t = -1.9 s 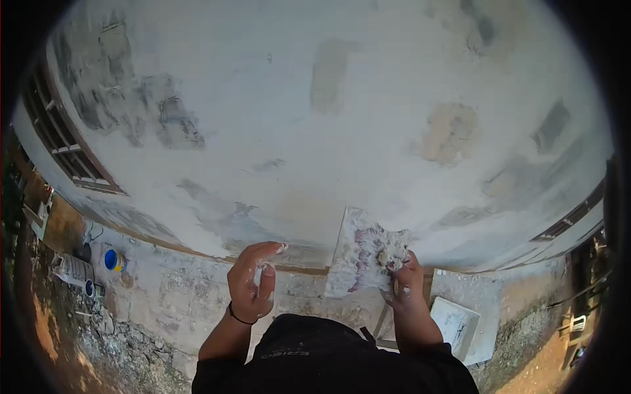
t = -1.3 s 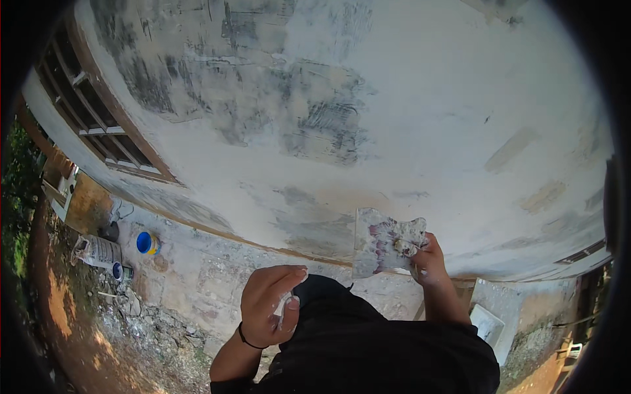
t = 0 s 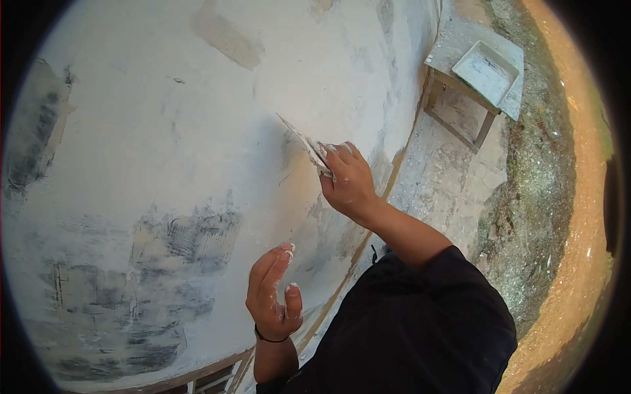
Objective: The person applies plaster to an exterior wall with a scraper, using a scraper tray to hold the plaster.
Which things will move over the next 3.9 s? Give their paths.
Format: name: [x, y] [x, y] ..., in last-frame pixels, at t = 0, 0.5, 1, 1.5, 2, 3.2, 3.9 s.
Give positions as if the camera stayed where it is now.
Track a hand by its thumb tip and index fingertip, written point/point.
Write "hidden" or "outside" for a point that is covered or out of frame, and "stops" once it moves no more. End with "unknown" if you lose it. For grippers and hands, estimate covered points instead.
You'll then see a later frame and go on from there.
plaster-covered red scraper: [309, 147] [276, 171] [287, 177] [316, 133] [287, 161] [318, 131] [274, 195]
left hand: [292, 282]/[287, 255] [283, 240]/[275, 211] [296, 235]/[290, 205] [294, 245]/[292, 222] [295, 261]/[293, 236] unknown
right hand: [323, 170]/[315, 148] [282, 202]/[278, 183] [314, 188]/[301, 173] [342, 139]/[332, 129] [291, 187]/[290, 173] [341, 144]/[335, 132] [286, 219]/[288, 211]

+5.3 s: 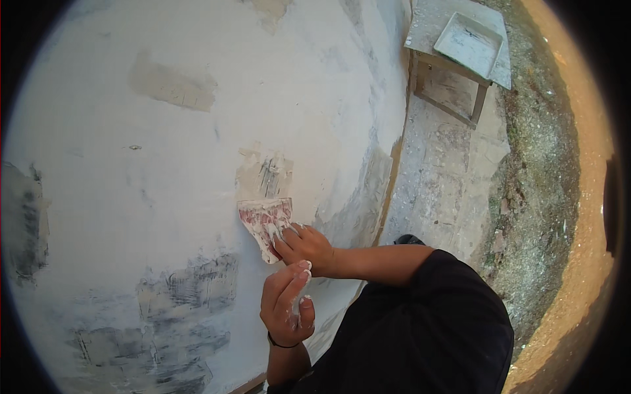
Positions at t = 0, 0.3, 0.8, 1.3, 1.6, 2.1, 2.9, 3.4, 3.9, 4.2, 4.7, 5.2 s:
plaster-covered red scraper: [265, 222] [282, 189] [304, 142] [278, 202] [282, 165] [312, 164] [276, 175] [277, 217] [322, 152] [305, 165] [274, 233] [344, 152]
left hand: [308, 293]/[304, 272] [307, 292]/[305, 273] [292, 295]/[288, 276] [293, 285]/[289, 266] [296, 282]/[293, 263] [301, 283]/[299, 263] [299, 292]/[296, 274] [311, 290]/[309, 270] [306, 294]/[304, 276] [308, 294]/[307, 275] [306, 298]/[304, 280] [310, 295]/[309, 278]
right hand: [283, 250]/[276, 236] [311, 186]/[307, 182] [325, 155]/[320, 145] [304, 219]/[297, 206] [305, 166]/[295, 161] [323, 169]/[318, 162] [292, 205]/[286, 190] [303, 245]/[294, 232] [333, 167]/[326, 157] [320, 182]/[319, 170] [298, 240]/[289, 226] [353, 163]/[350, 154]

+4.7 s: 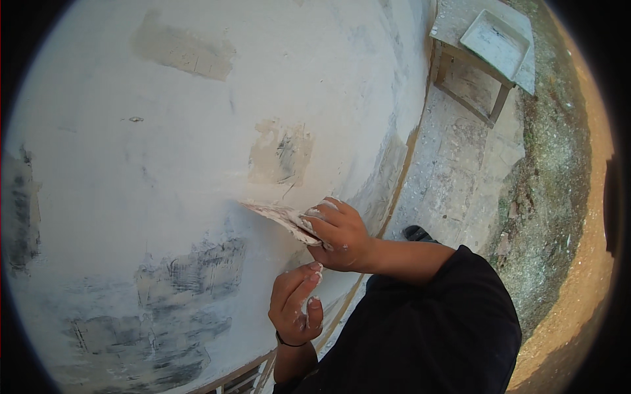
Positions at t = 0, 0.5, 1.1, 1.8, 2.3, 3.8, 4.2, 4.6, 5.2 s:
plaster-covered red scraper: [286, 220] [364, 138] [294, 170] [295, 157] [291, 178] [284, 173] [298, 211] [315, 166] [323, 194]
left hand: [316, 292]/[315, 273] [321, 289]/[321, 271] [306, 271]/[303, 249] [266, 243]/[257, 216] [231, 236]/[220, 208] [241, 249]/[232, 220] [250, 252]/[239, 219] [255, 265]/[244, 239] [257, 282]/[248, 262]
right hand: [310, 228]/[303, 213] [373, 150]/[370, 140] [317, 172]/[306, 159] [299, 193]/[300, 174] [316, 199]/[308, 181] [291, 208]/[288, 191] [322, 233]/[316, 218] [331, 192]/[328, 171] [345, 204]/[340, 192]

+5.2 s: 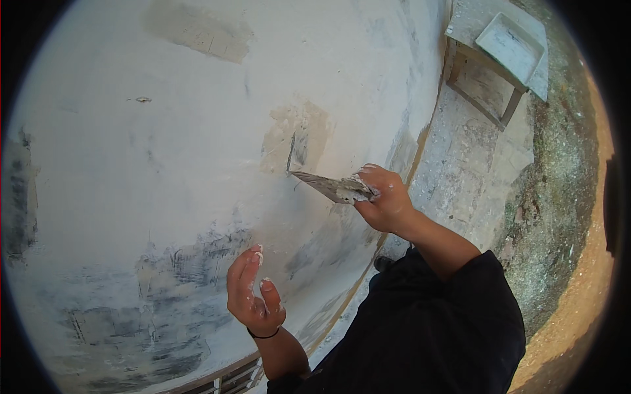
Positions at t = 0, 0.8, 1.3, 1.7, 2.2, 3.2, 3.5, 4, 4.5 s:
plaster-covered red scraper: [335, 188] [321, 197] [331, 173] [347, 152] [371, 161] [346, 171] [368, 171] [518, 202] [485, 184]
left hand: [264, 277]/[255, 256] [265, 262]/[260, 238] [268, 260]/[264, 234] [271, 260]/[268, 234] [280, 258]/[277, 234] unknown
right hand: [357, 199]/[353, 187] [344, 214]/[340, 204] [352, 180]/[348, 171] [362, 170]/[368, 158] [398, 163]/[389, 152] [360, 184]/[356, 170] [387, 191]/[385, 176] [522, 214]/[520, 208] [501, 201]/[499, 185]

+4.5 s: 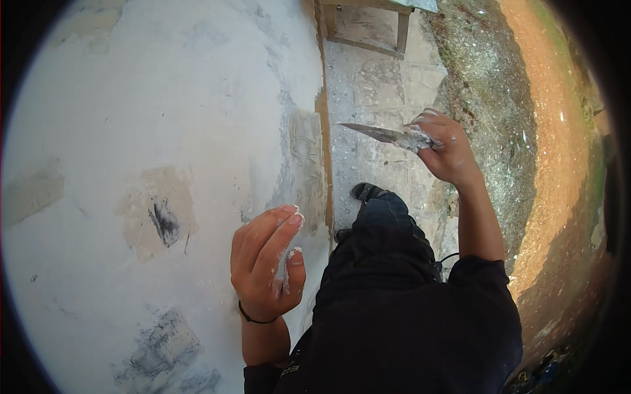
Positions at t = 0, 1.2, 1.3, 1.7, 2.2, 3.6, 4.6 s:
plaster-covered red scraper: [389, 136] [227, 232] [210, 216] [228, 169] [179, 191] [221, 194] [178, 249]
left hand: [291, 249]/[294, 220] [197, 326]/[181, 309] [199, 326]/[183, 308] [205, 318]/[190, 302] [208, 322]/[192, 306] [213, 320]/[198, 304] [214, 320]/[198, 303]
right hand: [417, 146]/[406, 129] [251, 232]/[231, 225] [232, 213]/[218, 207] [240, 162]/[231, 158] [207, 217]/[192, 202] [237, 190]/[226, 183] [209, 271]/[196, 263]

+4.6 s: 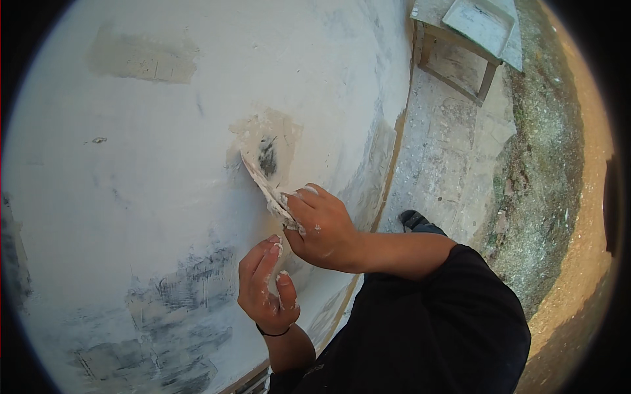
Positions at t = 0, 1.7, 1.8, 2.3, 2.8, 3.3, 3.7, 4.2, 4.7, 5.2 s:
plaster-covered red scraper: [269, 192] [304, 169] [302, 171] [276, 179] [321, 146] [255, 186] [287, 205] [258, 193] [304, 286] [424, 264]
left hand: [284, 271]/[276, 248] [254, 273]/[245, 241] [255, 272]/[246, 241] [255, 275]/[241, 247] unknown
right hand: [290, 224]/[284, 212] [315, 184]/[315, 176] [308, 187]/[311, 179] [300, 185]/[291, 177] [335, 163]/[332, 157] [262, 233]/[262, 217] [305, 231]/[302, 211] [269, 232]/[261, 211] [326, 298]/[309, 288] [443, 267]/[434, 260]

